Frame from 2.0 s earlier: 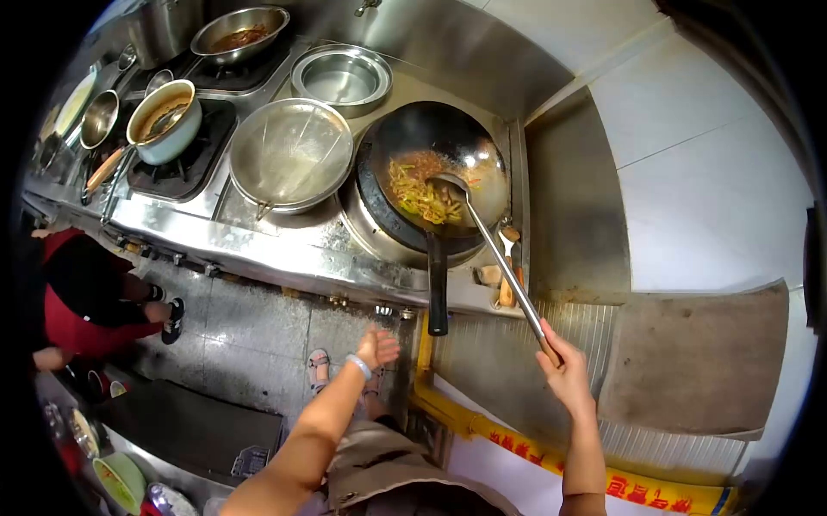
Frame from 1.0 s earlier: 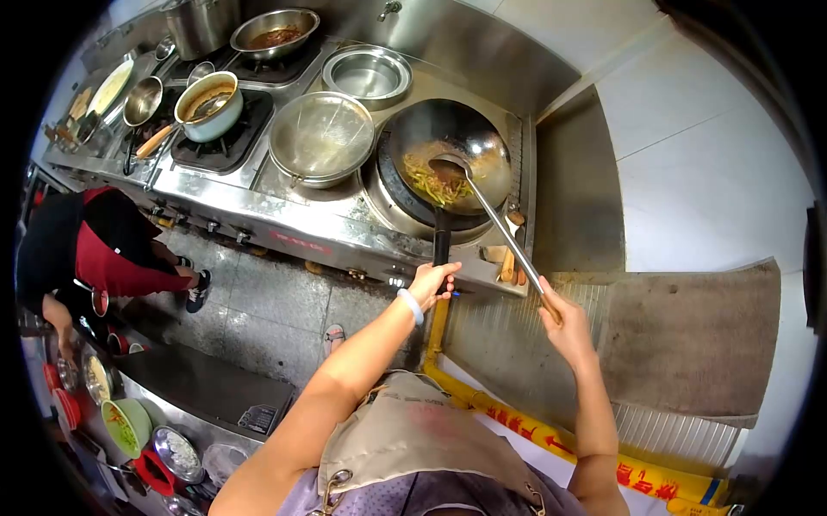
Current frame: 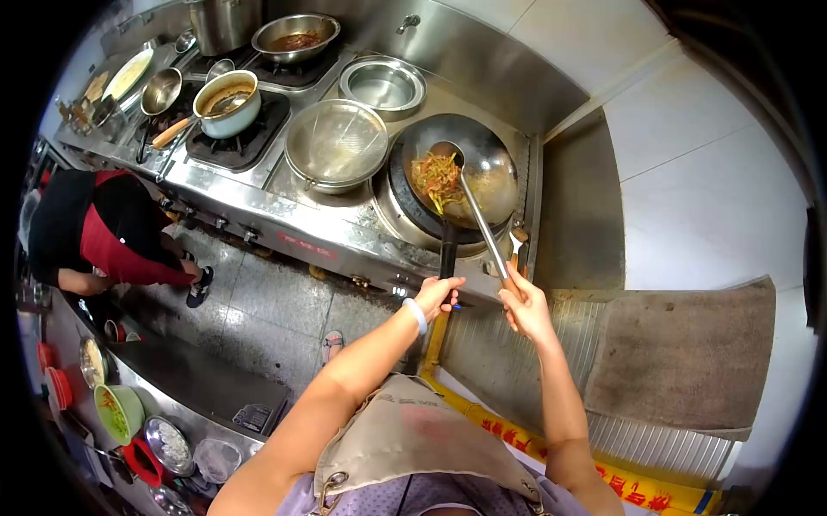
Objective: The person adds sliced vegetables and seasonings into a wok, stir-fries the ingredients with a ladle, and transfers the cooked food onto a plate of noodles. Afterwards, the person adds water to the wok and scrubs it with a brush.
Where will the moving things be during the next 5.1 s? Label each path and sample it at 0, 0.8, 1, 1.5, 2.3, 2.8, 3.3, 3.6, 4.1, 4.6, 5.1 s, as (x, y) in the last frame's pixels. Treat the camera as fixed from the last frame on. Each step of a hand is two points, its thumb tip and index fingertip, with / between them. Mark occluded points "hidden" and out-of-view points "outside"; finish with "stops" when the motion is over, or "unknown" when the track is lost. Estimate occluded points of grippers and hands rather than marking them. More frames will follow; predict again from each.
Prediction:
long steel ladle with wooden handle: (481, 223) (504, 201) (500, 219) (520, 222) (486, 236) (510, 198) (515, 240) (505, 220) (488, 243) (506, 201) (516, 241)
stir-fried sliced vegetables: (437, 178) (461, 178) (458, 194) (453, 179) (444, 188) (455, 179) (449, 185) (452, 174) (445, 193) (456, 176) (451, 185)
right hand: (501, 291)/(508, 262) (521, 251)/(524, 226) (542, 277)/(536, 250) (527, 276)/(534, 251) (506, 301)/(509, 273) (528, 250)/(530, 224) (559, 295)/(552, 267) (512, 269)/(520, 246) (512, 312)/(516, 283) (525, 249)/(528, 224) (571, 293)/(560, 268)

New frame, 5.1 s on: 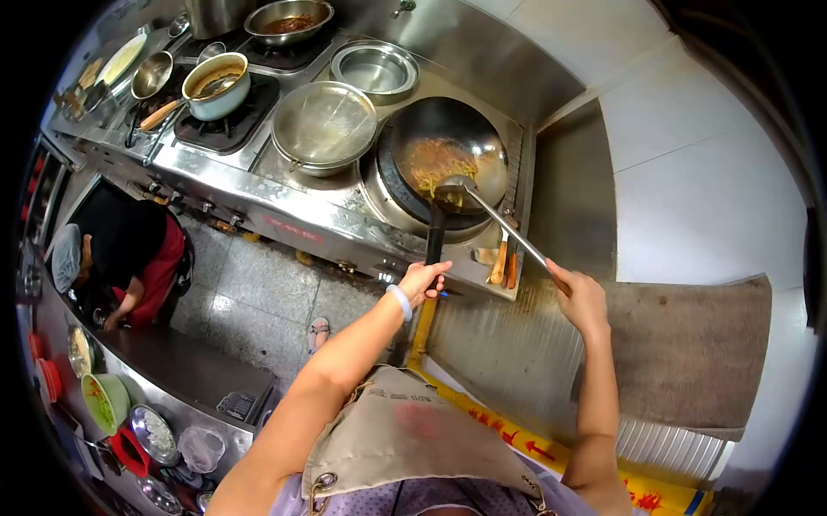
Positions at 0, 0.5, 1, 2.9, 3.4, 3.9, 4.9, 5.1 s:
long steel ladle with wooden handle: (505, 227) (475, 213) (470, 221) (465, 218) (474, 222) (482, 207) (493, 192) (475, 186)
left hand: (450, 261)/(441, 266) (451, 260)/(442, 267) (451, 261)/(441, 267) (388, 280)/(384, 279) (449, 250)/(443, 256) (451, 254)/(444, 266) (452, 243)/(440, 256) (452, 244)/(437, 256)
right hand: (562, 282)/(550, 256) (488, 261)/(496, 239) (492, 285)/(499, 255) (446, 297)/(437, 291) (492, 286)/(490, 271) (489, 263)/(496, 243) (511, 241)/(512, 228) (509, 239)/(512, 223)

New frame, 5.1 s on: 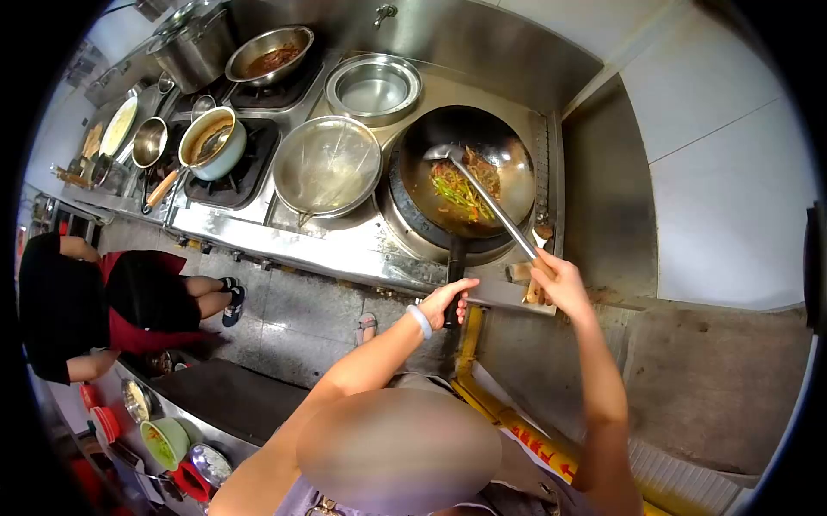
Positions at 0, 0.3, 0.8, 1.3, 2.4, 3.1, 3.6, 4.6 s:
black wok: (465, 170) (466, 170) (467, 172) (436, 111) (75, 144) (88, 129) stops
long steel ladle with wooden handle: (495, 208) (493, 226) (519, 207) (535, 179) (126, 123) (124, 121) (114, 135) (99, 154)
stir-fried sliced vegetables: (465, 187) (472, 184) (467, 187) (440, 136) (81, 153) (88, 140) (87, 145) (94, 136)
left hand: (476, 278)/(461, 291) (479, 279)/(461, 292) (460, 295)/(449, 300) (383, 303)/(360, 311) (60, 233)/(57, 238) (65, 215)/(61, 222) (73, 206)/(69, 212) (77, 191)/(73, 194)
right hand: (534, 269)/(537, 248) (550, 293)/(547, 263) (536, 273)/(540, 256) (573, 327)/(583, 285) (87, 169)/(99, 146) (85, 169)/(96, 144) (88, 176)/(96, 156) (98, 168)/(94, 157)

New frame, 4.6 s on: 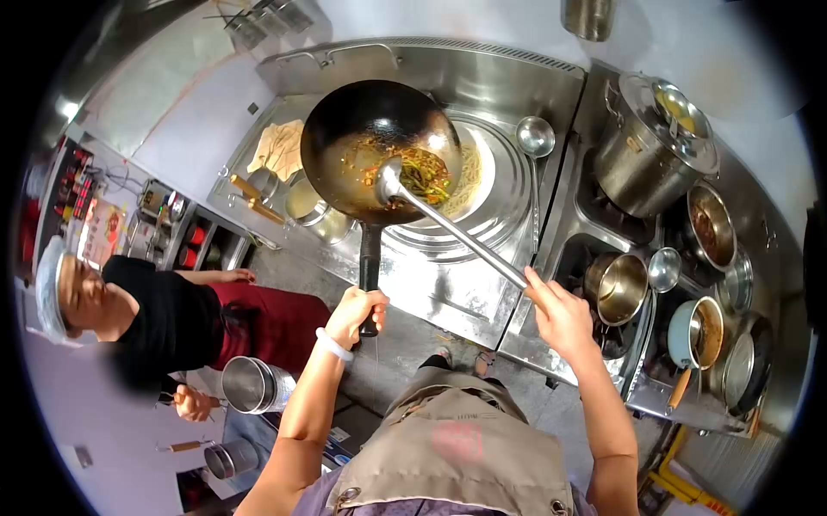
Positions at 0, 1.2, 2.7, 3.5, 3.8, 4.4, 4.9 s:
black wok: (380, 152) (380, 120) (383, 100) (388, 108) (391, 105) stops
long steel ladle with wooden handle: (465, 237) (445, 215) (416, 179) (423, 203) (437, 198) (411, 191) (425, 207)
stir-fried sliced vegetables: (416, 175) (440, 168) stops
left hand: (386, 294)/(377, 300) (337, 242)/(331, 247) (315, 234)/(308, 234) (320, 237)/(314, 235) (319, 235)/(314, 229) (318, 227)/(316, 221) (320, 228)/(316, 222)
right hand: (542, 305)/(527, 272) (486, 290)/(491, 266) (431, 257)/(441, 229) (453, 282)/(461, 256) (452, 274)/(464, 251) (449, 280)/(459, 251) (464, 286)/(471, 257)

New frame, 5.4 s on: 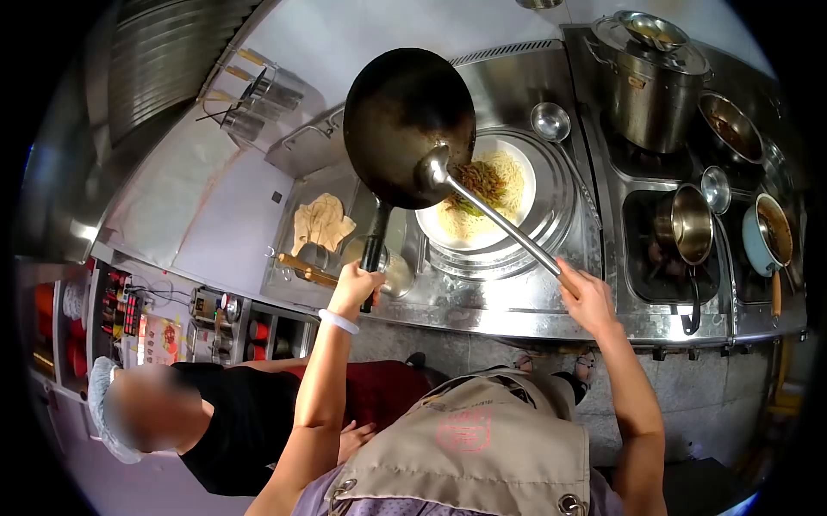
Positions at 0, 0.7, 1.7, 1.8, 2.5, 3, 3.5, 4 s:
black wok: (410, 129) (405, 126) (404, 124) (404, 122) (400, 124) (398, 121) (354, 121) (335, 140)
long steel ladle with wooden handle: (501, 222) (514, 209) (503, 214) (496, 215) (510, 192) (504, 201) (519, 206) (510, 222)
left hand: (384, 273)/(377, 270) (379, 270)/(375, 263) (377, 259)/(370, 253) (377, 259)/(371, 253) (377, 258)/(372, 252) (377, 254)/(373, 253) (365, 243)/(362, 247) (356, 243)/(355, 248)
right hand: (564, 284)/(559, 253) (569, 271)/(567, 243) (559, 279)/(562, 250) (557, 277)/(556, 249) (557, 252)/(560, 229) (554, 260)/(556, 242) (564, 292)/(566, 270) (561, 273)/(564, 251)

